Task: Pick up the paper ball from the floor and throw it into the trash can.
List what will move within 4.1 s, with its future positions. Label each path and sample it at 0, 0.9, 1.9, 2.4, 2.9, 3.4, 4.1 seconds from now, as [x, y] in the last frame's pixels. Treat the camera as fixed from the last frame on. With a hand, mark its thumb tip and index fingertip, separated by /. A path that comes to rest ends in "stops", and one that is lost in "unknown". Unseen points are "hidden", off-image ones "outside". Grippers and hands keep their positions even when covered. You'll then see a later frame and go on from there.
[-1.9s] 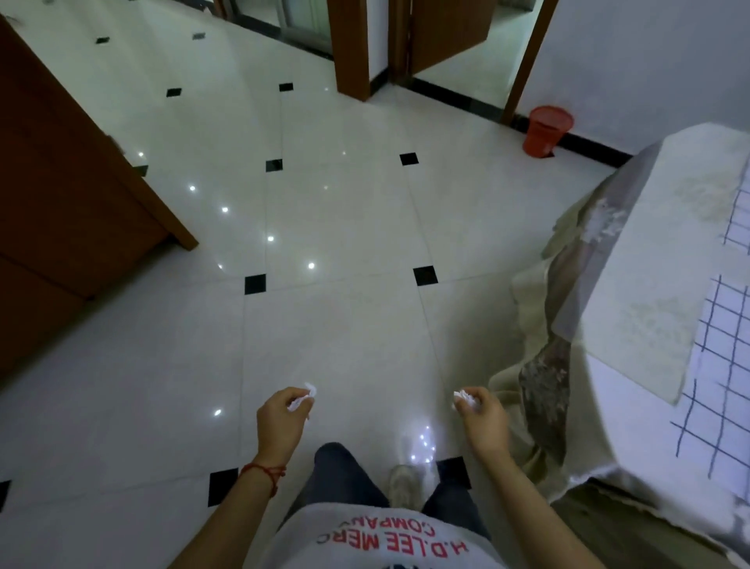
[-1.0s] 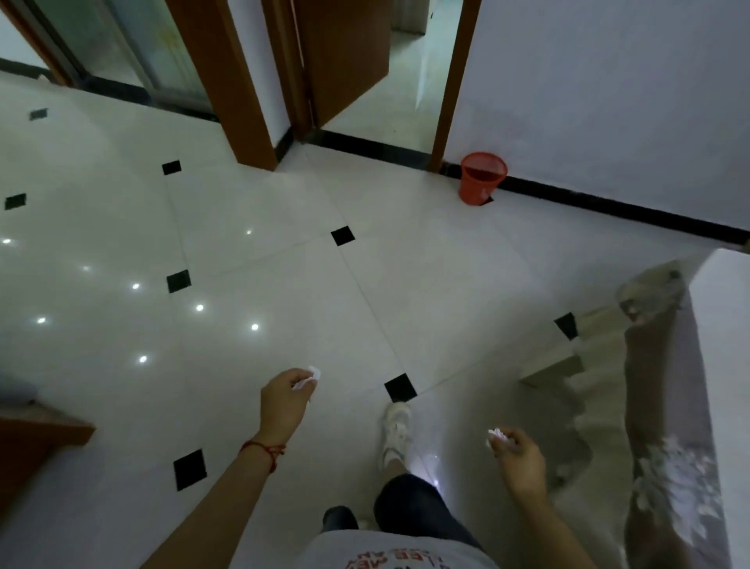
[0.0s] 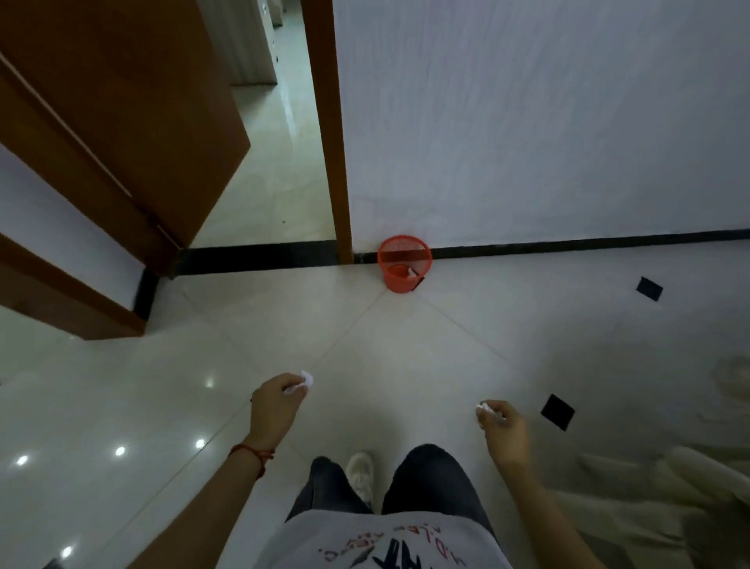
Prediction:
small crumpled white paper ball: [302, 381] [375, 215] [400, 231] hidden hidden hidden hidden
small crumpled white paper ball: [486, 411] [464, 214] [412, 233] hidden hidden hidden hidden
left hand: [308, 383]/[309, 392] [381, 214]/[381, 219] [404, 231]/[401, 232] [406, 202]/[406, 202] [466, 214]/[467, 217] [577, 205]/[571, 209] [746, 191]/[734, 199]
right hand: [478, 410]/[476, 414] [460, 221]/[457, 221] [420, 236]/[424, 244] [462, 238]/[465, 246] [541, 274]/[537, 282] [649, 310]/[638, 318] outside

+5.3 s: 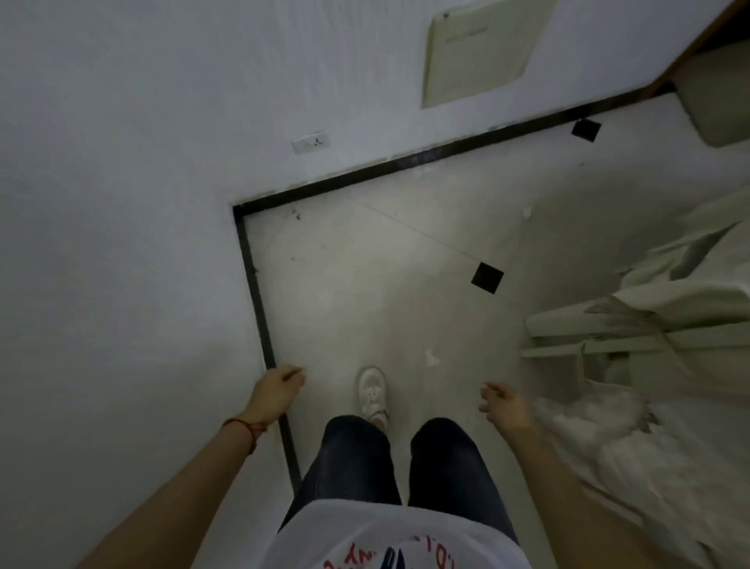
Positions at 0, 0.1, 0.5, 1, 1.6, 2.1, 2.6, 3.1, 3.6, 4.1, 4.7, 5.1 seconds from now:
elongated crumpled white paper ball: [431, 358] [431, 358] [431, 358] [431, 358] [428, 350] [470, 306] [536, 287] [592, 226] [653, 165] [666, 150] [583, 222] [554, 237]
left hand: [304, 372]/[308, 375] [313, 338]/[316, 341] [357, 320]/[357, 322] [375, 343]/[376, 345] [370, 351]/[372, 354] [399, 289]/[401, 289] [407, 252]/[408, 254] [466, 124]/[465, 134] [569, 50]/[563, 63] [593, 76]/[588, 86] [544, 192]/[543, 190] [524, 214]/[524, 213]
right hand: [484, 389]/[483, 389] [475, 383]/[474, 384] [450, 356]/[449, 356] [432, 350]/[435, 342] [427, 350]/[427, 349] [468, 306]/[468, 307] [534, 282]/[532, 283] [591, 222]/[582, 231] [655, 161]/[640, 168] [668, 149]/[658, 152] [584, 219]/[579, 223] [553, 234]/[550, 236]

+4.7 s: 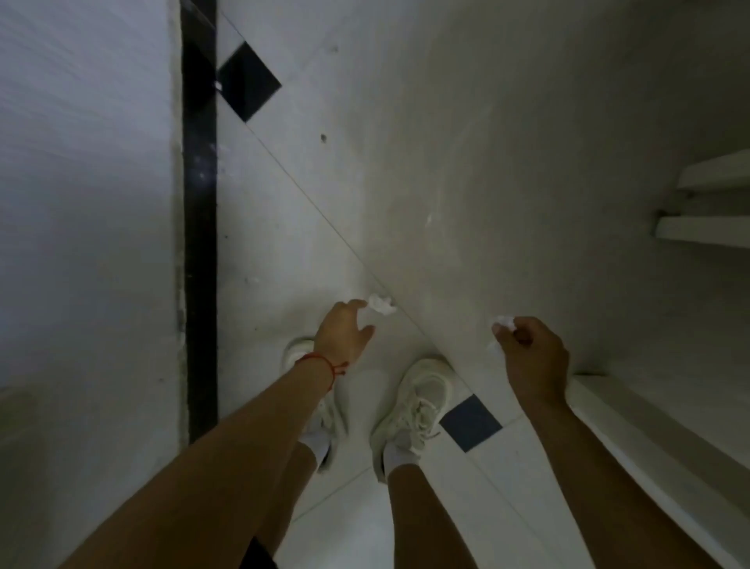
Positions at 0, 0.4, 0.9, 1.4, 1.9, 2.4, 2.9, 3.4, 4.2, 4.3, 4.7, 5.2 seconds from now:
elongated crumpled white paper ball: [503, 327] [471, 324] [457, 336] [551, 557] hidden hidden hidden hidden hidden hidden hidden hidden
round crumpled white paper ball: [381, 305] [390, 307] [369, 300] [289, 368] hidden hidden hidden hidden hidden hidden hidden hidden
left hand: [374, 325]/[362, 302] [385, 311]/[380, 301] [353, 306]/[355, 320] [255, 370]/[250, 392] unknown
right hand: [495, 320]/[496, 330] [463, 321]/[464, 322] [448, 328]/[449, 334] [541, 548]/[525, 548] unknown

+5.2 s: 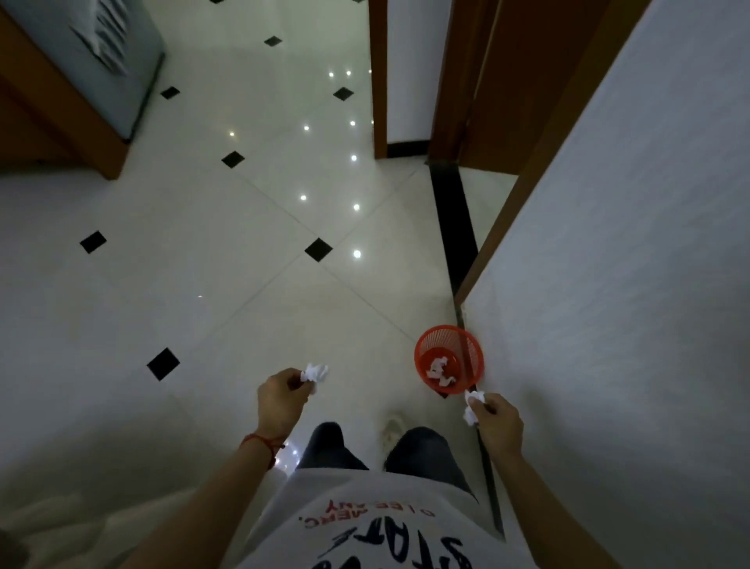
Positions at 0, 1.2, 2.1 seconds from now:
elongated crumpled white paper ball: [473, 405] [430, 346] [449, 361]
round crumpled white paper ball: [314, 374] [428, 273] [447, 349]
left hand: [308, 383]/[311, 391] [423, 274]/[416, 270] [439, 344]/[439, 344]
right hand: [469, 397]/[469, 410] [434, 342]/[430, 343] [449, 360]/[448, 368]

